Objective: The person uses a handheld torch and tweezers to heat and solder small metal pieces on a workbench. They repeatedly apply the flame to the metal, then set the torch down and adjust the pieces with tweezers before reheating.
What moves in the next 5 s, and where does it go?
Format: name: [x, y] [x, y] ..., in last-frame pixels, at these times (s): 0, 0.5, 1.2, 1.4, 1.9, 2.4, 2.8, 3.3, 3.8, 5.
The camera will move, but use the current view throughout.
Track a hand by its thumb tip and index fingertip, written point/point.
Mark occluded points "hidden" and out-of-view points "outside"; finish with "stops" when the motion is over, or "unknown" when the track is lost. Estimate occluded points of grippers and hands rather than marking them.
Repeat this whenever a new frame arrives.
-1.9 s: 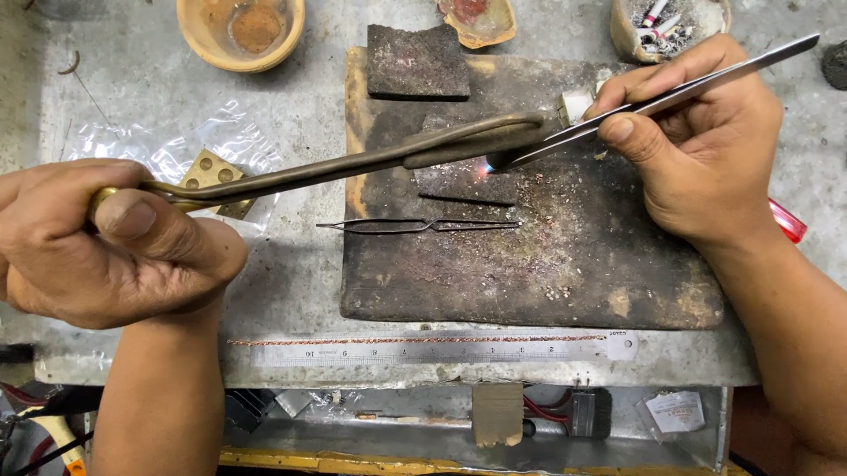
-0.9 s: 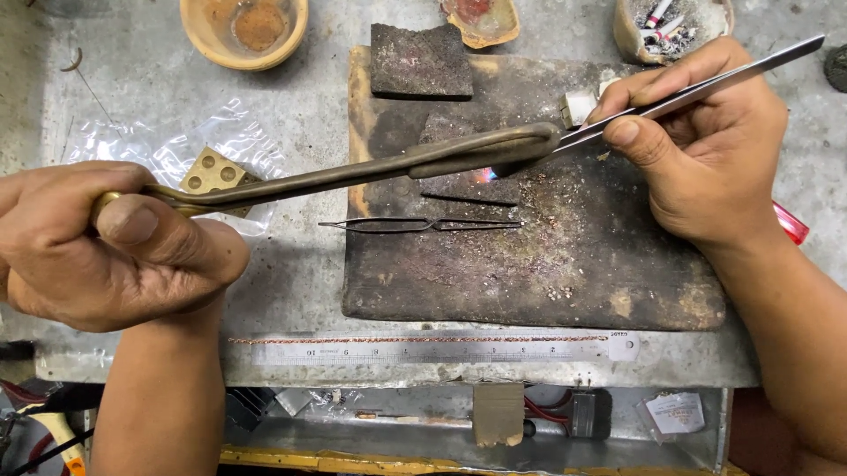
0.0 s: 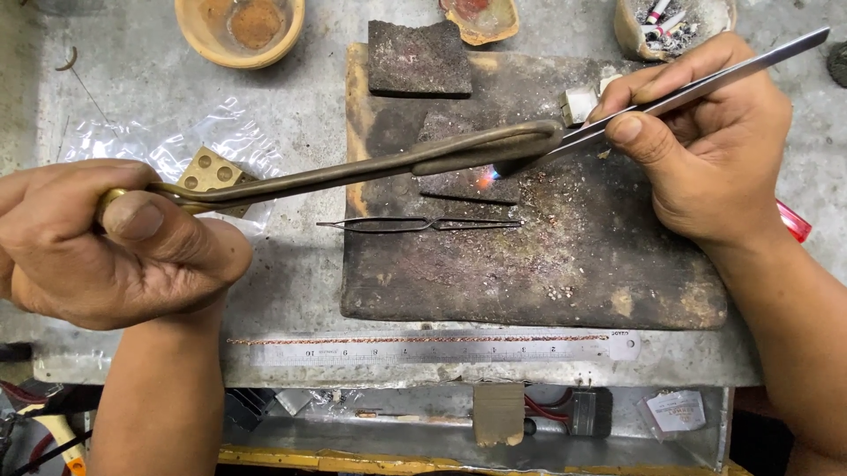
brass gas torch: [328, 176] [329, 177] [321, 175] [320, 176] [318, 186] [324, 181] [326, 186] [313, 178] [370, 232] [362, 213]
long steel tweezers: [672, 98] [671, 98] [667, 99] [670, 99] [664, 101] [667, 100] [667, 101] [672, 100] [708, 117] [670, 141]
left hand: [122, 192]/[168, 194] [120, 192]/[162, 194] [111, 195]/[151, 187] [110, 196]/[150, 188] [105, 207]/[138, 187] [113, 195]/[154, 191] [119, 190]/[145, 224] [98, 201]/[133, 188] [179, 248]/[169, 218] [189, 239]/[192, 212]
right hand: [616, 120]/[659, 91] [617, 120]/[661, 90] [613, 121]/[655, 93] [616, 122]/[658, 91] [612, 123]/[652, 94] [615, 123]/[654, 93] [614, 124]/[654, 92] [621, 120]/[662, 91] [649, 156]/[679, 125] [652, 155]/[672, 123]

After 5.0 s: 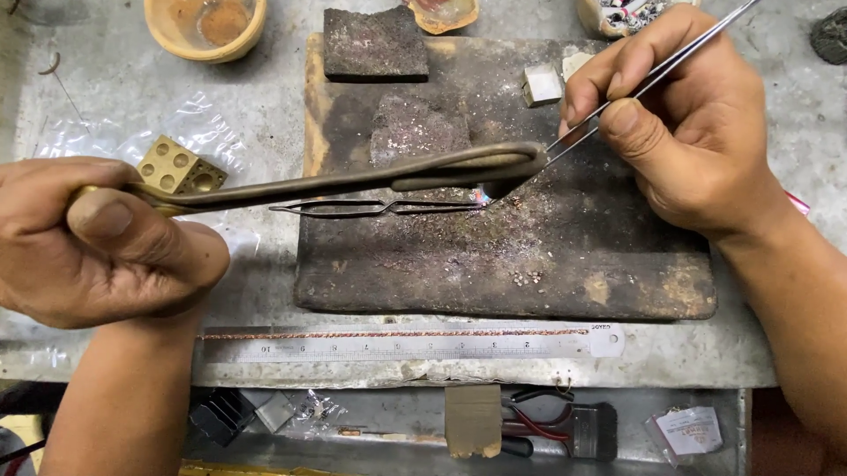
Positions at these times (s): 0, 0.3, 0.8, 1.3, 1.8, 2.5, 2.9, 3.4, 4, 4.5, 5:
brass gas torch: [308, 186] [304, 189] [299, 186] [301, 203] [302, 204] [301, 201] [299, 185] [294, 184] [290, 171] [301, 194] [301, 192]
long steel tweezers: [627, 98] [622, 98] [617, 100] [614, 104] [611, 107] stops
left hand: [95, 191]/[124, 181] [94, 198]/[117, 175] [79, 199]/[112, 176] [118, 203]/[98, 186] [111, 200]/[106, 185] [87, 210]/[111, 184] [79, 203]/[124, 189] [72, 201]/[124, 203] [78, 184]/[125, 186] [79, 203]/[126, 192] [78, 203]/[124, 182]

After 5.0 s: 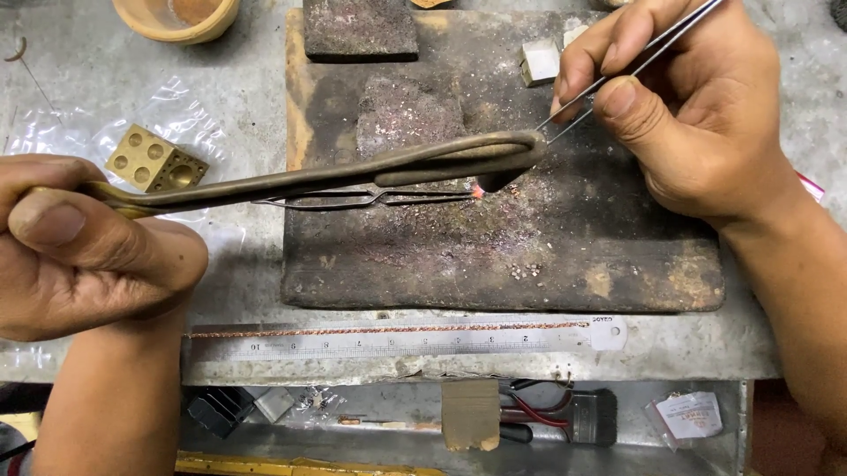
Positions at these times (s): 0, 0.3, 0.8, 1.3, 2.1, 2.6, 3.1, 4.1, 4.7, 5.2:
brass gas torch: [282, 184] [281, 180] [280, 169] [284, 179] [281, 153] [282, 169] [285, 180] [293, 177] [273, 155] [328, 225]
long steel tweezers: [613, 83] [614, 82] [614, 82] [612, 81] [612, 82] [615, 78] [612, 84] [627, 71] [640, 47] [625, 65]
left hand: [24, 205]/[86, 177] [29, 201]/[86, 177] [32, 192]/[94, 175] [39, 196]/[96, 178] [41, 173]/[99, 176] [40, 185]/[101, 178] [40, 197]/[102, 184] [52, 177]/[110, 196] outside/[61, 136] [130, 210]/[123, 202]
right hand: [603, 90]/[621, 59] [603, 90]/[624, 58] [602, 88]/[621, 59] [603, 86]/[621, 56] [601, 87]/[619, 59] [611, 77]/[626, 63] [596, 85]/[621, 62] [621, 70]/[642, 40] [613, 78]/[612, 52] [598, 96]/[597, 83]

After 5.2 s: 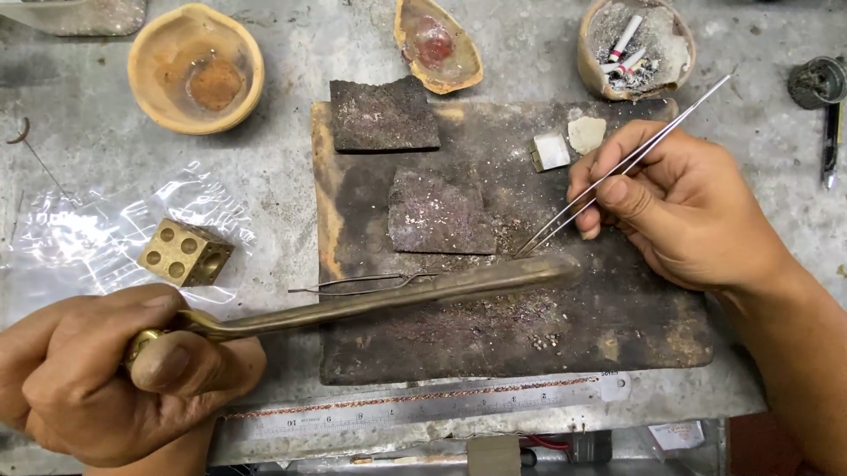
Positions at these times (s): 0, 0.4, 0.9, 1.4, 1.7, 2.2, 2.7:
brass gas torch: [355, 304] [344, 296] [349, 299] [348, 298] [346, 298] [336, 286] [349, 297]
left hand: [172, 317]/[161, 306] [130, 331]/[139, 300] [138, 339]/[153, 292] [137, 336]/[149, 295] [135, 336]/[146, 298] [126, 323]/[129, 297] [148, 327]/[154, 292]

